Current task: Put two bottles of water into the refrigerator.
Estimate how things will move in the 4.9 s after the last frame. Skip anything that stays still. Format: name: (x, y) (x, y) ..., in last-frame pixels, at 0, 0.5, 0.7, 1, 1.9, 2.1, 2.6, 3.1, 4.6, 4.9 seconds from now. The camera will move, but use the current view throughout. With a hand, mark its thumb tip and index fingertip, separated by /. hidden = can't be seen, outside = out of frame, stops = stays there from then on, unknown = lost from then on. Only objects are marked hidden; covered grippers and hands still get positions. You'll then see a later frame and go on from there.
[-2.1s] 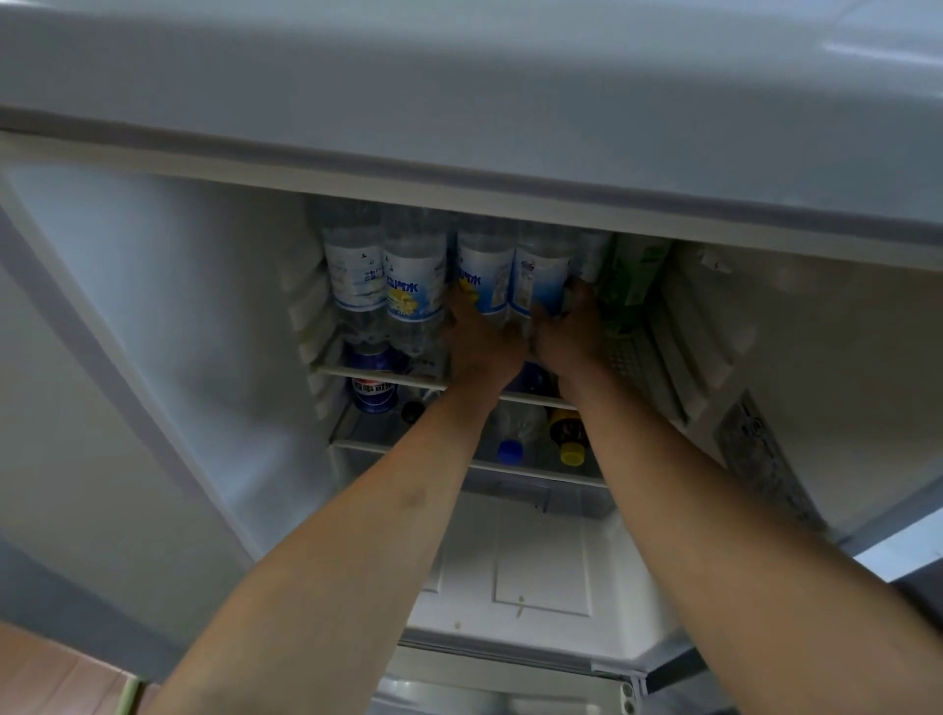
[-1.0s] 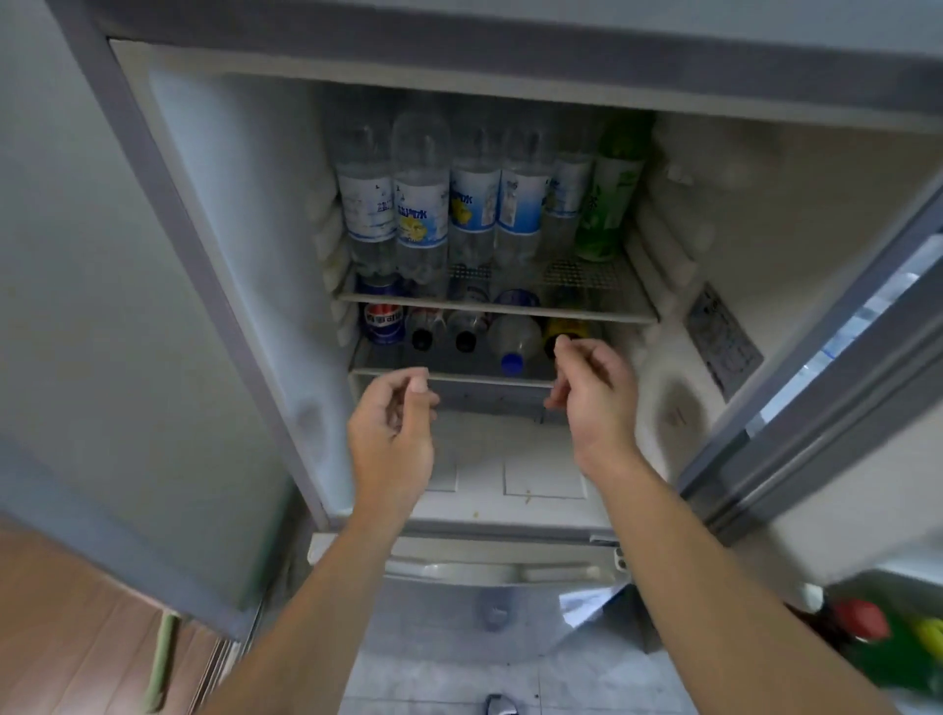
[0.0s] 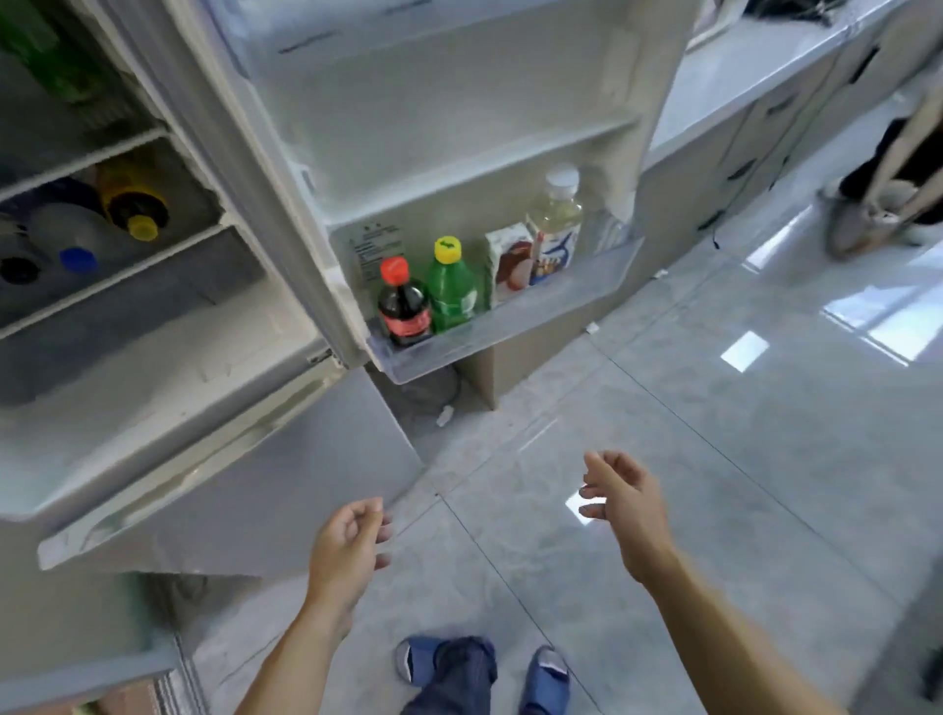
clear water bottle with blue and white label: hidden hidden hidden hidden hidden (425, 88) (425, 88) (425, 88) (452, 84) (516, 108)
clear water bottle with blue and white label: hidden hidden hidden hidden (463, 60) (463, 60) (463, 60) (463, 60) (505, 51) (562, 65)
left hand: (376, 506)/(383, 508) (418, 606)/(412, 630) (421, 570)/(419, 584) (506, 477)/(507, 485) (598, 388)/(602, 396) (612, 352)/(617, 361) (631, 275)/(638, 284) (633, 127)/(630, 137) (482, 30)/(454, 26) (546, 42)/(518, 37)
right hand: (587, 457)/(584, 468) (747, 610)/(744, 618) (781, 696)/(779, 707) outside (851, 377)/(849, 389) (839, 334)/(839, 344) (800, 268)/(805, 278) (680, 116)/(675, 117) (509, 34)/(516, 7) (573, 41)/(578, 15)

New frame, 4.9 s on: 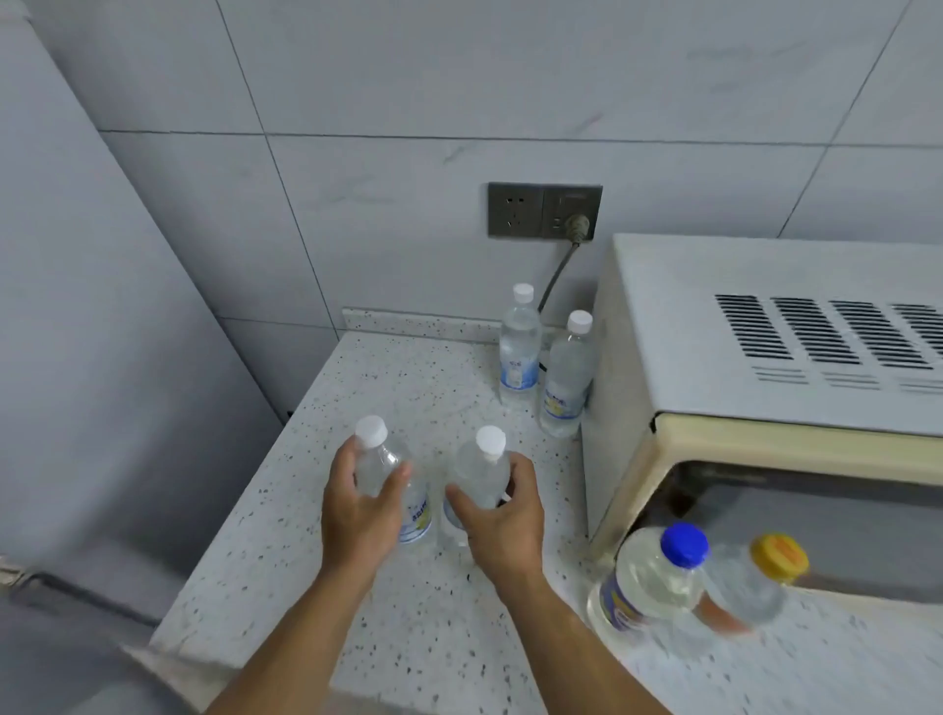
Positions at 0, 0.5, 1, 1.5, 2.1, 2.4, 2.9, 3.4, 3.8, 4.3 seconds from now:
clear water bottle with blue and white label: (392, 484) (400, 531) (411, 543) (404, 533) outside outside outside outside outside outside
clear water bottle with blue and white label: (476, 484) (498, 548) (501, 555) (504, 559) outside outside outside outside outside outside
left hand: (406, 461)/(369, 432) (423, 545)/(377, 492) (439, 588)/(391, 529) (440, 587)/(396, 538) outside outside unknown
right hand: (446, 488)/(487, 459) (459, 571)/(507, 529) (436, 593)/(498, 544) (455, 604)/(505, 551) outside outside outside unknown

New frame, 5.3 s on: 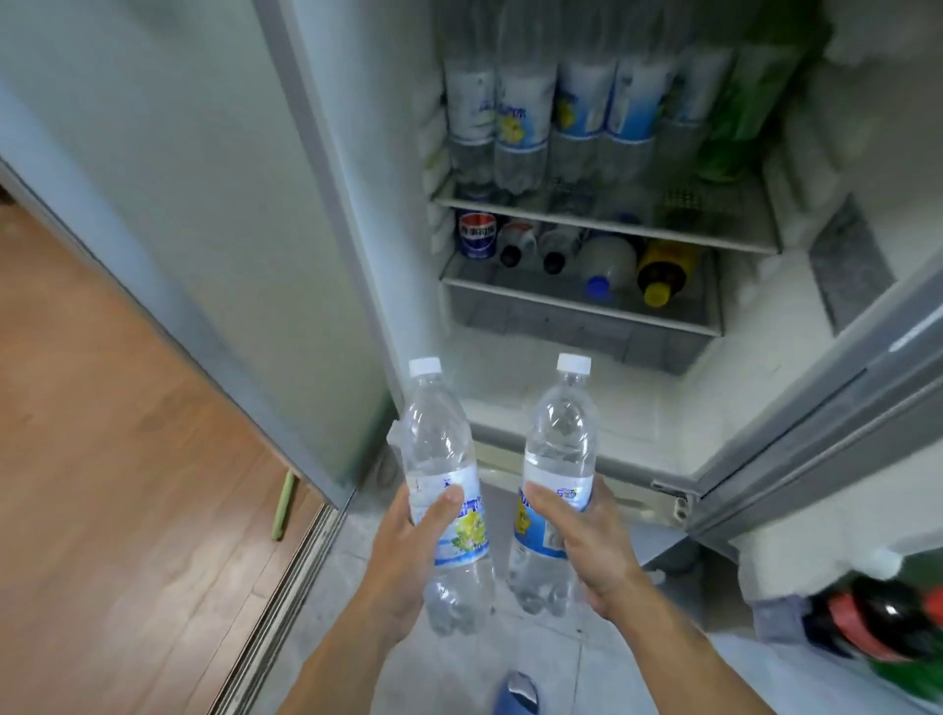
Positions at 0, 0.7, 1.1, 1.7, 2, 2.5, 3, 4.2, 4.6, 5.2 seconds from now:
clear water bottle with blue and white label: (446, 498) (534, 168) (584, 100) (571, 96) (578, 95) (580, 98) (575, 110) (575, 110) hidden hidden
clear water bottle with blue and white label: (554, 486) (664, 186) (714, 117) (699, 117) (701, 117) (698, 107) (693, 97) (693, 97) hidden hidden
left hand: (472, 494)/(458, 473) (561, 188)/(547, 187) (613, 117)/(588, 82) (579, 159)/(545, 81) (578, 180)/(596, 132) (570, 180)/(596, 136) (517, 218)/(529, 202) (628, 557)/(645, 521) unknown
right hand: (528, 495)/(531, 472) (615, 203)/(637, 203) (671, 101)/(727, 93) (663, 136)/(729, 112) (660, 150)/(712, 131) (662, 150)/(697, 131) (571, 167)/(585, 151) (811, 558)/(807, 544) outside outside

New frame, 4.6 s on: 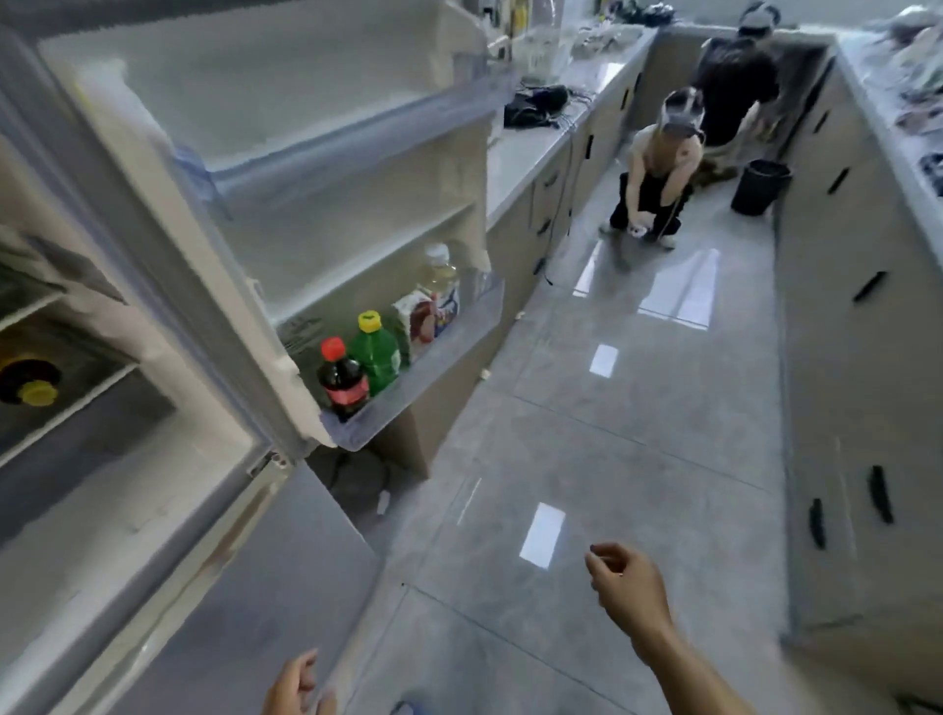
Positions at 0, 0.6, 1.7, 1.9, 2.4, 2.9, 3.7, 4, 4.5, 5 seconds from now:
clear water bottle with blue and white label: hidden hidden hidden hidden (332, 156) (332, 156) (332, 156) (332, 156) (338, 159) (352, 170)
right hand: (586, 558)/(584, 556) outside (755, 441)/(756, 445) (738, 405)/(739, 409) (697, 340)/(701, 344) (627, 268)/(632, 267) (420, 107)/(413, 106) (373, 91)/(357, 88) (360, 100)/(358, 96) (372, 113)/(369, 117)

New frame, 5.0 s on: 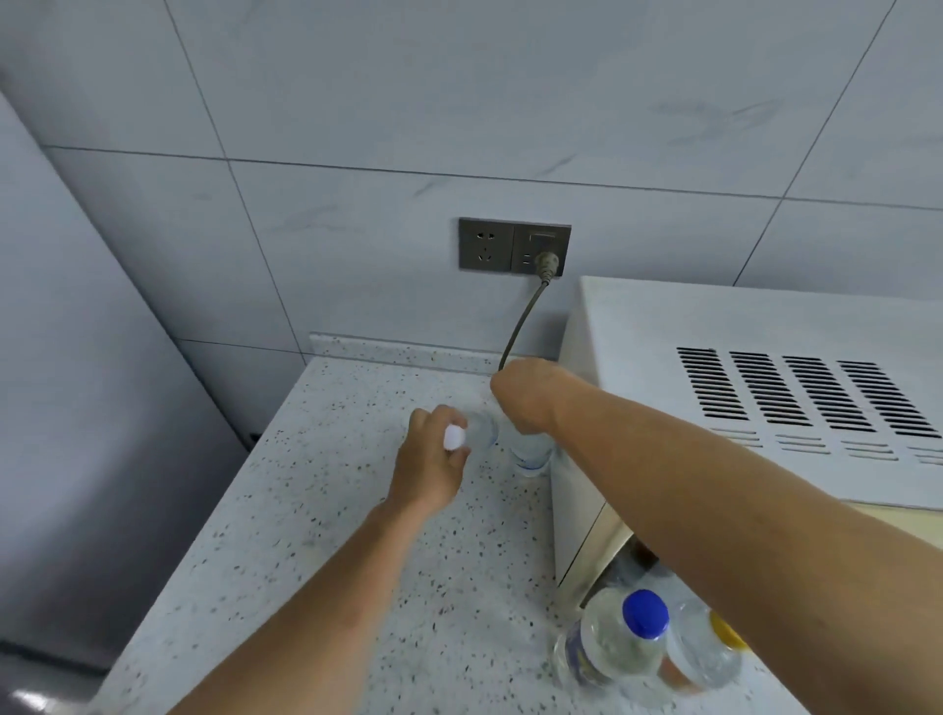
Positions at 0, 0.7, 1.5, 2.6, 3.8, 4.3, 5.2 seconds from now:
clear water bottle with blue and white label: (469, 433) (334, 612) (326, 605) outside hidden hidden outside
clear water bottle with blue and white label: (532, 439) (448, 577) (467, 598) outside hidden outside outside
left hand: (462, 447)/(463, 429) (329, 588)/(318, 557) (340, 659)/(317, 608) outside unknown
right hand: (522, 410)/(519, 410) (417, 555)/(422, 537) (400, 658)/(439, 601) outside unknown

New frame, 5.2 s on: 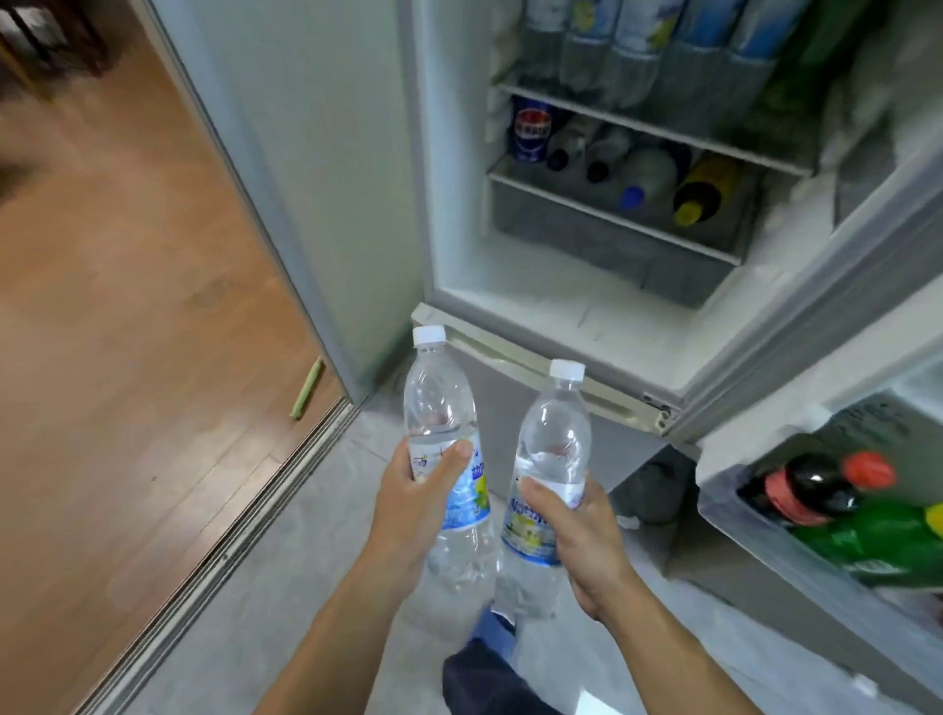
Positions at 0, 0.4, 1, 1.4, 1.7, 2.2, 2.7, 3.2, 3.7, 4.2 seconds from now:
clear water bottle with blue and white label: (446, 457) (512, 321) (588, 98) (612, 10) (579, 47) outside outside (649, 1) (784, 37) (768, 38)
clear water bottle with blue and white label: (545, 489) (602, 333) (718, 55) outside outside (712, 3) (708, 10) outside stops
left hand: (469, 451)/(459, 437) (533, 311)/(525, 305) (609, 91)/(603, 99) (635, 1)/outside (602, 46)/(585, 36) outside outside (674, 7)/outside outside (659, 37)/outside
right hand: (521, 489)/(525, 463) (572, 347)/(580, 336) (687, 83)/(725, 81) outside outside (670, 32)/(744, 17) (671, 44)/(739, 20) (652, 87)/(689, 66) (728, 58)/(792, 35) (717, 54)/(787, 32)

